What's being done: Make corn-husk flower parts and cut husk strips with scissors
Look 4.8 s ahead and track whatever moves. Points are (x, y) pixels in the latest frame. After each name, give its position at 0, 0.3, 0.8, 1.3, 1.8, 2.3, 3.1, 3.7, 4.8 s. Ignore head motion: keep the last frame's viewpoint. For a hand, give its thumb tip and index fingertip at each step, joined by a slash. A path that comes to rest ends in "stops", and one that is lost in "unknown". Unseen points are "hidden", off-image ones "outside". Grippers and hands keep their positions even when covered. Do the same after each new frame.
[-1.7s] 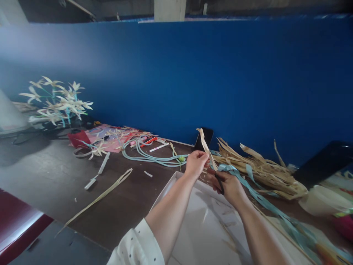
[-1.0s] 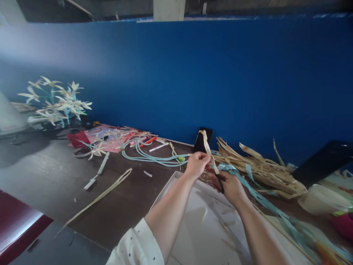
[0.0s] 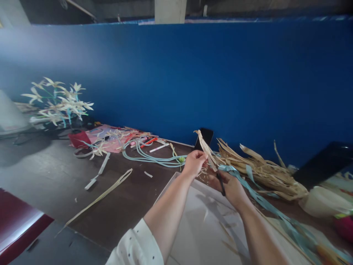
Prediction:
black scissors: (220, 180) (242, 171) (235, 170) (236, 169) (233, 170) (229, 174) (221, 181) stops
pale corn-husk strip: (206, 149) (205, 150) (218, 158) (220, 158) (216, 159) (212, 155) (208, 152) (210, 152) (213, 151)
left hand: (209, 154)/(206, 157) (207, 154)/(205, 156) (219, 165)/(215, 167) (218, 164)/(216, 166) (216, 163)/(214, 166) (212, 159)/(211, 163) (207, 154)/(207, 157) (207, 155)/(208, 158) (209, 156)/(210, 157)
right hand: (209, 179)/(208, 172) (227, 170)/(231, 163) (221, 171)/(222, 163) (223, 171)/(225, 164) (220, 172)/(221, 165) (219, 172)/(217, 168) (213, 185)/(212, 188) (214, 187)/(213, 190) (214, 185)/(211, 184)

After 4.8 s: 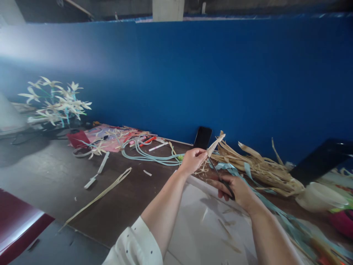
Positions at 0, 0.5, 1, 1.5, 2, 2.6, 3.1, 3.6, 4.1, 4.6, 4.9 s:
black scissors: (219, 177) (220, 178) (221, 177) (221, 177) (222, 177) (222, 178) (222, 177) (220, 176) (213, 169) (212, 162) (214, 163)
pale corn-husk strip: (211, 149) (216, 147) (216, 147) (217, 147) (219, 150) (223, 155) (223, 155) (220, 154) (213, 148) stops
left hand: (207, 154)/(208, 154) (208, 156)/(210, 155) (208, 157)/(209, 154) (209, 156)/(209, 154) (208, 157)/(207, 159) (211, 161)/(210, 163) (211, 161)/(210, 163) (209, 160)/(207, 162) (204, 157)/(204, 159) (204, 155)/(204, 156) (209, 158)/(206, 161)
right hand: (212, 183)/(209, 182) (212, 181)/(209, 180) (213, 180)/(211, 183) (213, 181)/(214, 187) (213, 180)/(211, 182) (213, 180)/(215, 188) (213, 180)/(222, 192) (212, 178)/(213, 184) (207, 171)/(205, 173) (206, 164)/(203, 163) (207, 165)/(204, 163)

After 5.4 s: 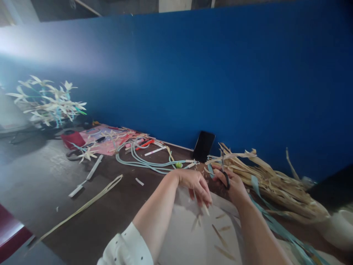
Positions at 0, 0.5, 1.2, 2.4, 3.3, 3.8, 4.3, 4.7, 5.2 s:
black scissors: (223, 171) (218, 173) (215, 176) (217, 174) (229, 170) (220, 171) (209, 173) stops
pale corn-husk strip: (229, 156) (221, 157) (216, 153) (208, 163) (211, 173) (201, 159) (198, 152) stops
left hand: (211, 200)/(210, 201) (205, 158)/(203, 157) (206, 164)/(205, 166) (207, 166)/(205, 167) (212, 178)/(210, 178) (205, 161)/(203, 162) (203, 155)/(201, 157) stops
right hand: (214, 171)/(213, 166) (211, 173)/(208, 168) (207, 177)/(204, 172) (209, 175)/(207, 171) (217, 169)/(220, 162) (211, 171)/(210, 165) (200, 174)/(198, 169) (201, 175)/(199, 171) (202, 175)/(199, 172)

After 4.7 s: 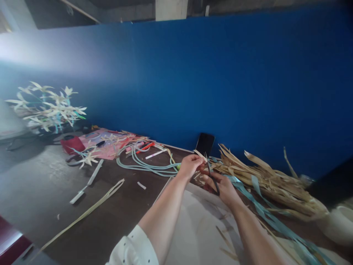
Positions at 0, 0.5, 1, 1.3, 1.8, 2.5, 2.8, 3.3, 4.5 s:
pale corn-husk strip: (200, 155) (200, 155) (200, 155) (200, 154) (200, 154) (200, 153) (200, 153) (201, 152) (207, 160)

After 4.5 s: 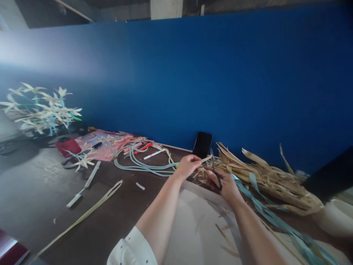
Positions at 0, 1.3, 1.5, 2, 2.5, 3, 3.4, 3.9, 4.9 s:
pale corn-husk strip: (206, 159) (204, 157) (202, 157) (197, 154) (197, 154) (198, 152) stops
right hand: (207, 173)/(204, 168) (205, 174)/(203, 170) (205, 174)/(202, 171) (202, 177)/(199, 171) stops

